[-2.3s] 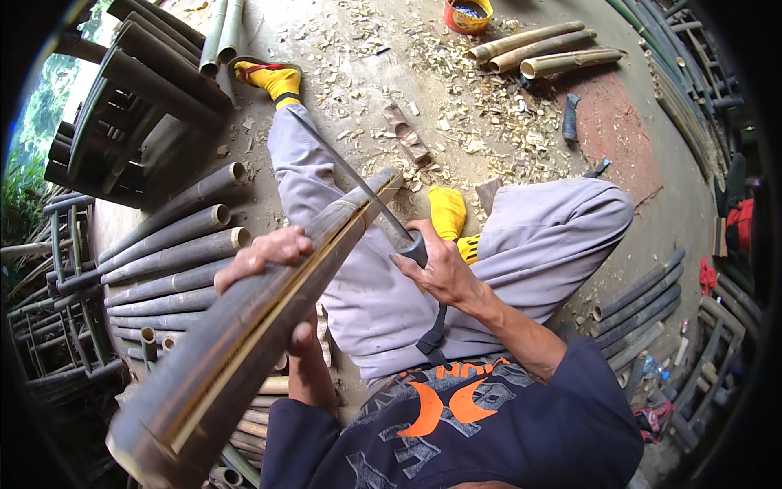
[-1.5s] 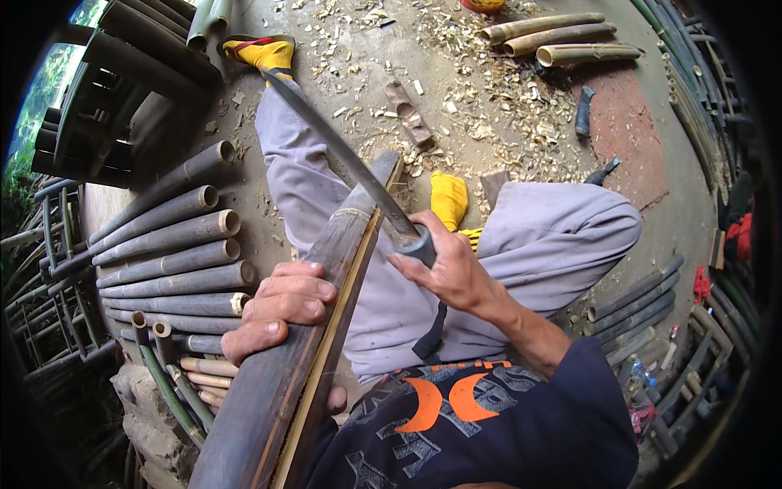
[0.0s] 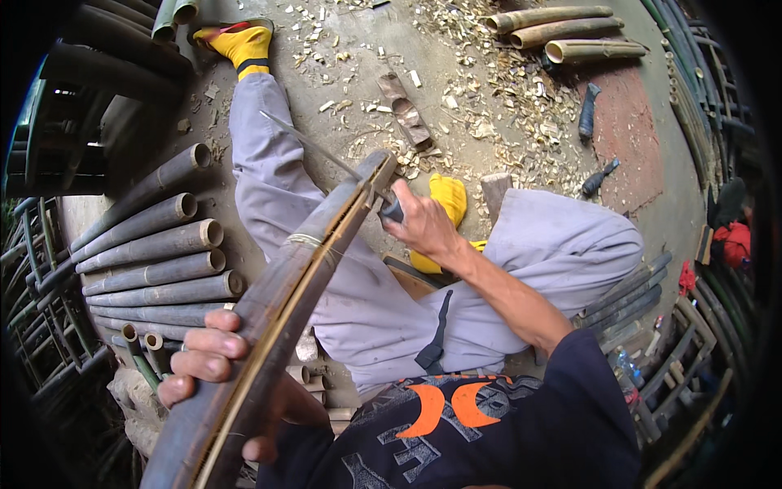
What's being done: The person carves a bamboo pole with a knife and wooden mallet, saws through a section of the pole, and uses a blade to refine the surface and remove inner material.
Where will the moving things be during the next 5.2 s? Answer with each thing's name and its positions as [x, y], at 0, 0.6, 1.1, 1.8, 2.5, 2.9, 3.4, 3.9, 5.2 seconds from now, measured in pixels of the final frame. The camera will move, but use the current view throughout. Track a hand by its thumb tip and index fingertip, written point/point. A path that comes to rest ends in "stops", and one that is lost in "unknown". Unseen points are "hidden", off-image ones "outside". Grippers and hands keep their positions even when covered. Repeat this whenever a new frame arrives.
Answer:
dark slotted bamboo pole: [283, 293] [260, 300] [195, 206] [191, 289] [283, 324] [276, 329] [281, 312] [274, 287] [252, 245]
long knife with gray handle: [340, 165] [382, 174] [421, 119] [369, 147] [303, 204] [268, 255] [305, 185] [310, 170] [346, 129]
left hand: [282, 473]/[177, 385] [221, 432]/[158, 346] [343, 188]/[311, 158] [180, 283]/[168, 199] [334, 314]/[269, 273] [325, 315]/[257, 276] [326, 320]/[258, 282] [303, 319]/[231, 278] [222, 305]/[183, 273]
right hand: [388, 220]/[401, 193] [398, 186]/[410, 168] [421, 156]/[425, 152] [415, 229]/[425, 194] [379, 282]/[380, 247] [366, 302]/[372, 267] [381, 257]/[380, 220] [372, 230]/[379, 199] [390, 173]/[398, 151]

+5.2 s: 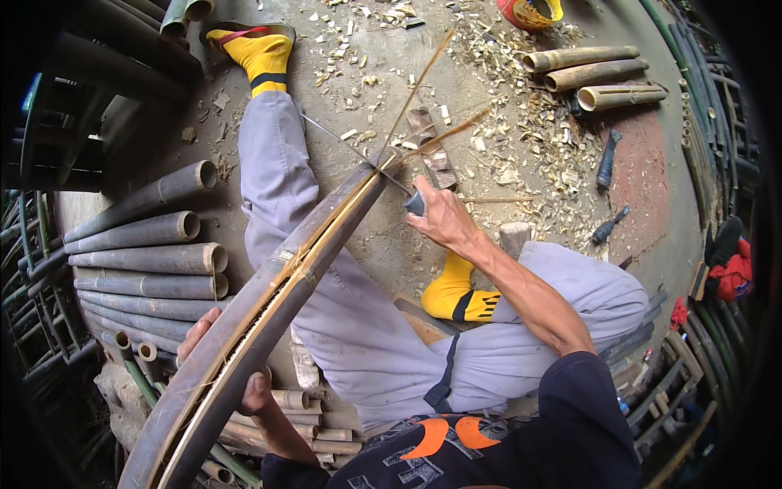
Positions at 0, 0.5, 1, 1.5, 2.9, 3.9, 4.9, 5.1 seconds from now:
dark slotted bamboo pole: [269, 300] [258, 296] [249, 287] [254, 236] [240, 252] [226, 276] [212, 316] [204, 296]
long knife with gray handle: [369, 163] [385, 150] [398, 147] [649, 196] [604, 212] stops
left hand: [240, 366]/[192, 324] [236, 358]/[223, 333] [222, 335]/[214, 307] [210, 284]/[200, 257] [196, 303]/[198, 278] [225, 310]/[204, 288] [242, 323]/[197, 275] [255, 303]/[194, 253]
right hand: [412, 217]/[423, 195] [417, 195]/[430, 180] [451, 210]/[459, 190] [629, 217]/[642, 222] [504, 190]/[498, 184] [413, 98]/[427, 102] unknown

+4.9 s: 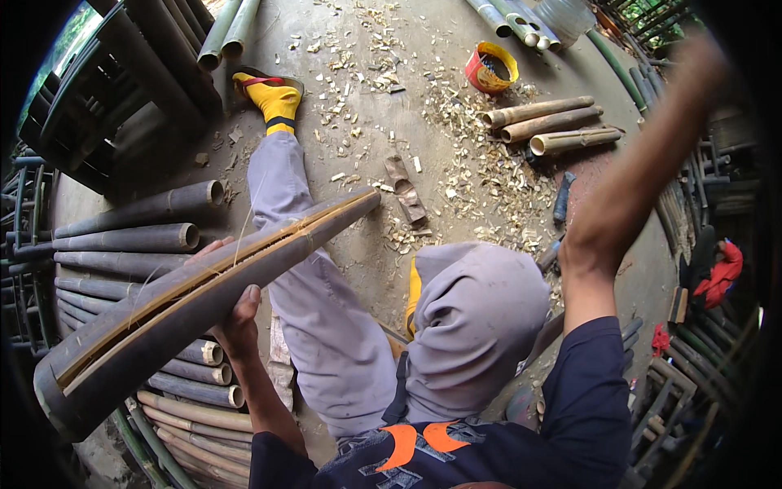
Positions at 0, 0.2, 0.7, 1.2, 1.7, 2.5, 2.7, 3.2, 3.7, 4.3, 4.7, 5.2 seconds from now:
dark slotted bamboo pole: [220, 281] [220, 258] [284, 155] [402, 179] [415, 184] [411, 188] [417, 189] [417, 189] [420, 189] [418, 186] [415, 188] [410, 187]
notched wooden support block: [406, 189] [406, 189] [416, 182] [438, 177] [438, 158] stops
short carving knife with black wrapped handle: [562, 198] [562, 198] [562, 198] [562, 198] [562, 198] [566, 201] [524, 211] [454, 217] [455, 211] [439, 215] [441, 220] [428, 194]
left hand: [248, 286]/[213, 247] [264, 268]/[219, 224] [323, 192]/[304, 153] [405, 194]/[389, 186] [420, 199]/[402, 195] [424, 210]/[402, 201] [428, 210]/[407, 201] [429, 210]/[408, 200] [434, 210]/[407, 199] [428, 210]/[405, 202] [422, 207]/[403, 198] [416, 207]/[401, 203]

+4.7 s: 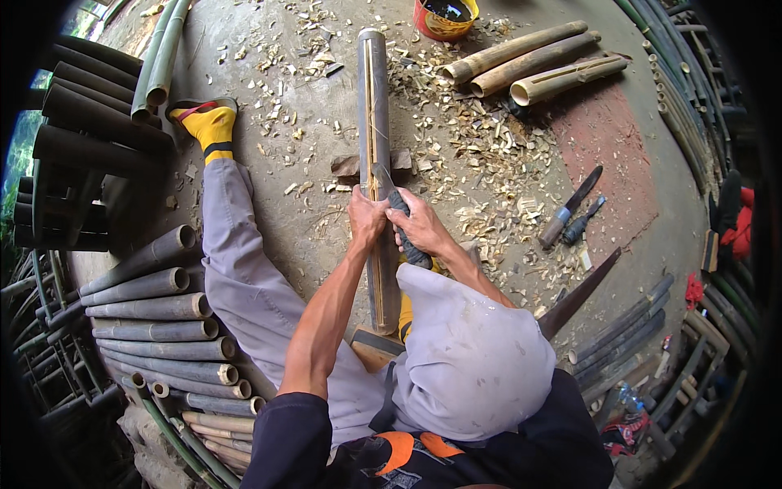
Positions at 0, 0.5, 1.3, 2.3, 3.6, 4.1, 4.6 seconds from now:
dark slotted bamboo pole: [375, 177] [370, 177] [377, 171] [380, 172] [376, 176] [370, 139] [368, 144]
short carving knife with black wrapped handle: [402, 216] [384, 185] [387, 128] [381, 84] [380, 237] [378, 169] [378, 163]
right hand: [387, 210]/[385, 193] [373, 173]/[379, 162] [379, 117]/[377, 113] [370, 66]/[377, 64] [372, 223]/[375, 217] [368, 152]/[370, 152] [368, 144]/[372, 143]

